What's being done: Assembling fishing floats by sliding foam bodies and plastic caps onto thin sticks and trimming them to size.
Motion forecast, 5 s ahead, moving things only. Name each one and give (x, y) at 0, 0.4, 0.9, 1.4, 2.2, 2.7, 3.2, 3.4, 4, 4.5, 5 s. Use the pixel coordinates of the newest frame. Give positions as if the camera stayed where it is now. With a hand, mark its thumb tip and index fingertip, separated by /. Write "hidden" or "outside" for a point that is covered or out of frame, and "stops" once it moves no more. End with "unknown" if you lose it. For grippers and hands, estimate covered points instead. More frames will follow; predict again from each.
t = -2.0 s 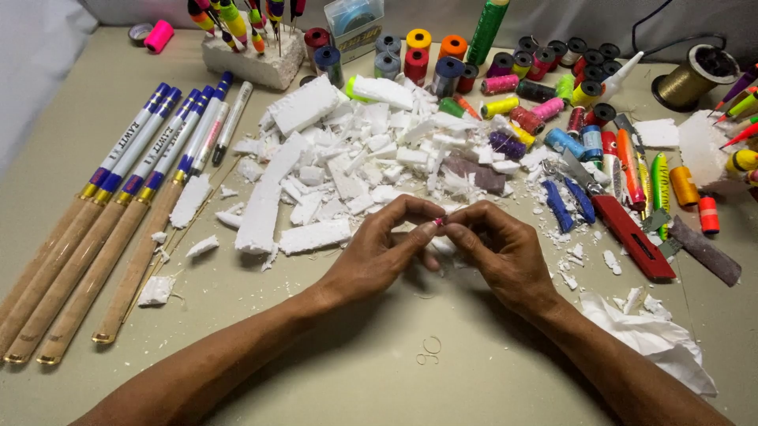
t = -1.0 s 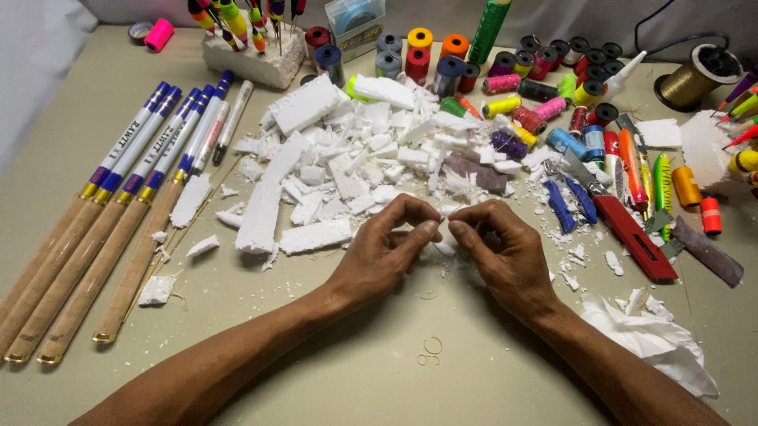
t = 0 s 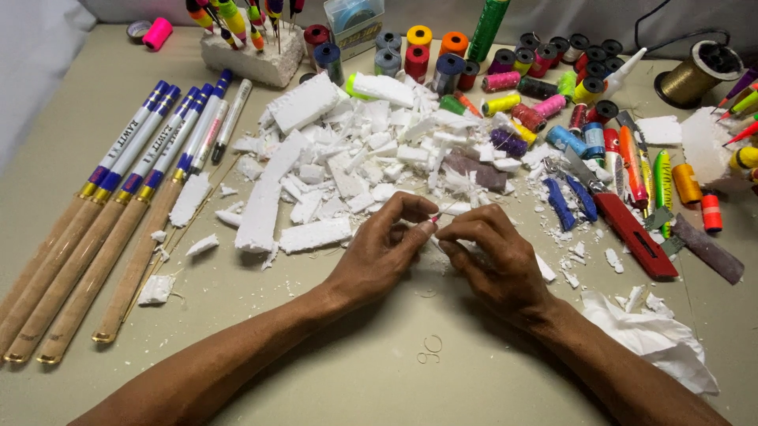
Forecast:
white foam float with red tip: (430, 221) (428, 221) (420, 215) (422, 216) (426, 220) (428, 222) (427, 227) (427, 237) (420, 228) (421, 231) (430, 235)
flat rectangular foam slab: (315, 234) (315, 234) (315, 234) (315, 234) (315, 234) (315, 234) (315, 234) (315, 234) (304, 237) (302, 243) (305, 244)
left hand: (432, 223)/(436, 209) (427, 222)/(433, 211) (413, 208)/(421, 201) (415, 207)/(423, 200) (444, 233)/(446, 229) (427, 210)/(433, 216) (425, 211)/(431, 212) (429, 215)/(436, 215) (409, 202)/(408, 185) (432, 233)/(437, 212) (431, 227)/(426, 231)
right hand: (445, 241)/(439, 233) (451, 241)/(443, 232) (459, 227)/(458, 226) (460, 236)/(456, 233) (473, 214)/(467, 202) (441, 238)/(437, 231) (449, 235)/(443, 222) (454, 229)/(445, 223) (460, 226)/(452, 221) (461, 234)/(451, 231) (461, 233)/(448, 234)

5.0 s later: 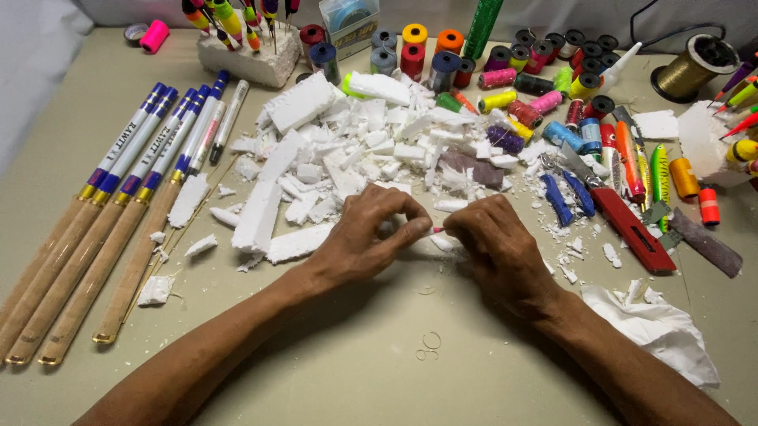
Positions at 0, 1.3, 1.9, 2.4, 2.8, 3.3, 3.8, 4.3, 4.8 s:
white foam float with red tip: (426, 231) (408, 235) (406, 233) (407, 225) (416, 229) (431, 241) (432, 241) (427, 251) (428, 251)
left hand: (427, 223)/(422, 227) (434, 235)/(434, 239) (431, 229)/(428, 237) (426, 219)/(428, 227) (428, 220)/(428, 226) (439, 219)/(438, 228) (435, 232)/(427, 225) (430, 223)/(430, 228) (431, 222)/(431, 231)
right hand: (457, 228)/(443, 229) (448, 237)/(433, 230) (452, 231)/(434, 224) (446, 236)/(430, 217) (438, 237)/(436, 215) (446, 225)/(440, 218) (444, 226)/(442, 219) (441, 231)/(439, 222) (440, 233)/(439, 222)

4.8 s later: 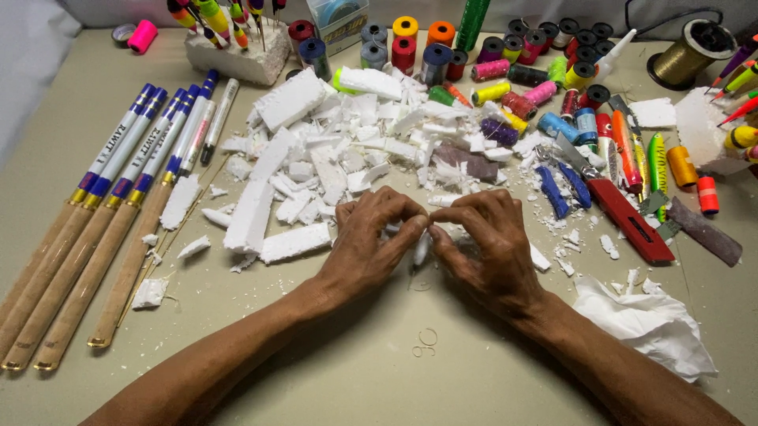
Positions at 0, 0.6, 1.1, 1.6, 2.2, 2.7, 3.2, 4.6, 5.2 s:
right hand: (434, 229)/(433, 217) (441, 225)/(440, 224) (443, 227)/(436, 210) (441, 223)/(436, 217) (443, 219)/(440, 215) (440, 221)/(436, 215) (437, 230)/(436, 220) (447, 224)/(442, 221) (450, 223)/(444, 221)

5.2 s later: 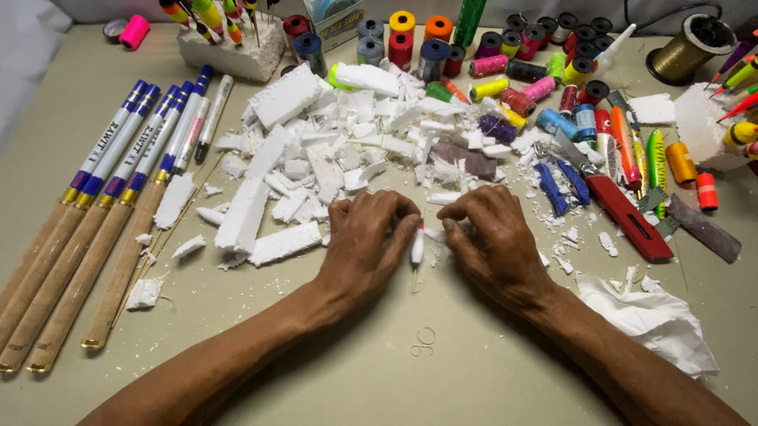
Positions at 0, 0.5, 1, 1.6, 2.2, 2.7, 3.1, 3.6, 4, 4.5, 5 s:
right hand: (447, 221)/(441, 219) (436, 244)/(435, 236) (435, 237)/(433, 232) (439, 228)/(433, 222) (440, 224)/(436, 218) (442, 221)/(436, 217) (439, 230)/(432, 222) (435, 227)/(432, 219) (438, 228)/(431, 220) (428, 232)/(429, 224) (435, 231)/(439, 228)

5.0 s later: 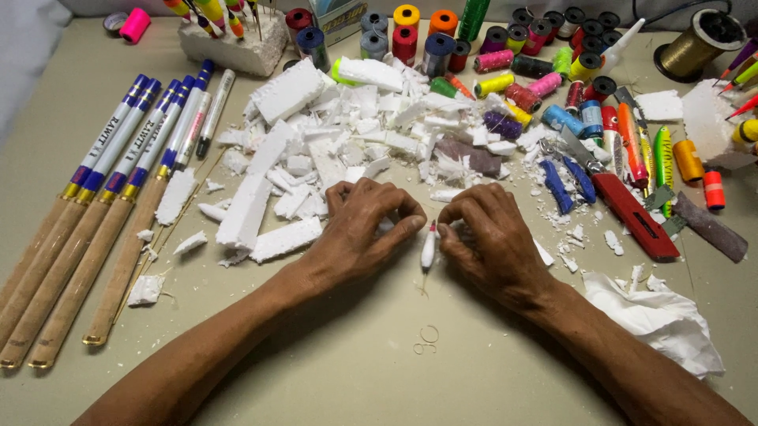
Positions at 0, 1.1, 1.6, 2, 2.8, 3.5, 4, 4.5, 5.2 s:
white foam float with red tip: (429, 247) (426, 246) (428, 248) (429, 248) (427, 243) (411, 253) (407, 264) (415, 259) (412, 255)
left hand: (419, 220)/(415, 224) (404, 219)/(397, 223) (396, 220)/(397, 223) (400, 209)/(398, 210) (425, 212)/(422, 223) (425, 223)/(426, 226) (426, 242)/(429, 230) (425, 228)/(425, 226) (423, 218)/(427, 212)
right hand: (439, 227)/(443, 224) (445, 234)/(457, 230) (439, 245)/(456, 237) (439, 241)/(454, 236) (444, 235)/(449, 231) (444, 236)/(447, 232) (441, 244)/(438, 226) (448, 237)/(447, 224) (438, 241)/(439, 236)

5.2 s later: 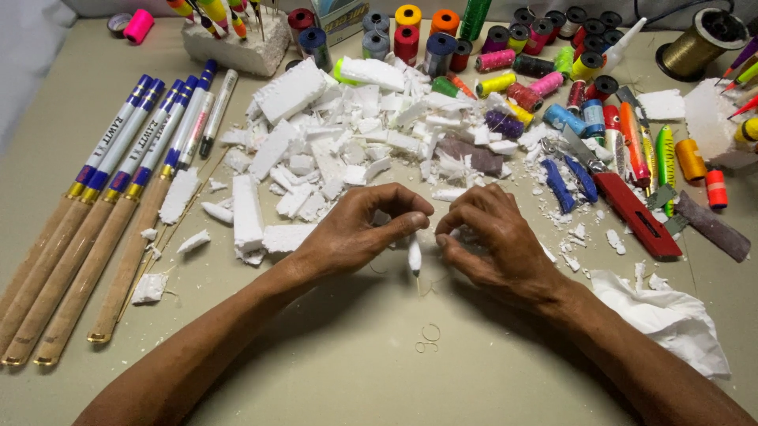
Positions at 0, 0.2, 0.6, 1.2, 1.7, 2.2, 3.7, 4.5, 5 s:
left hand: (425, 218)/(429, 212) (424, 219)/(427, 213) (425, 215)/(430, 209) (415, 206)/(422, 200) (418, 214)/(424, 210) (434, 237)/(433, 231) (429, 220)/(430, 216) stops
right hand: (440, 241)/(441, 236) (443, 235)/(445, 233) (446, 234)/(442, 231) (440, 234)/(437, 229) (449, 225)/(447, 218) (444, 230)/(438, 225) (442, 235)/(441, 228) (435, 240)/(432, 234) (450, 218)/(445, 182)

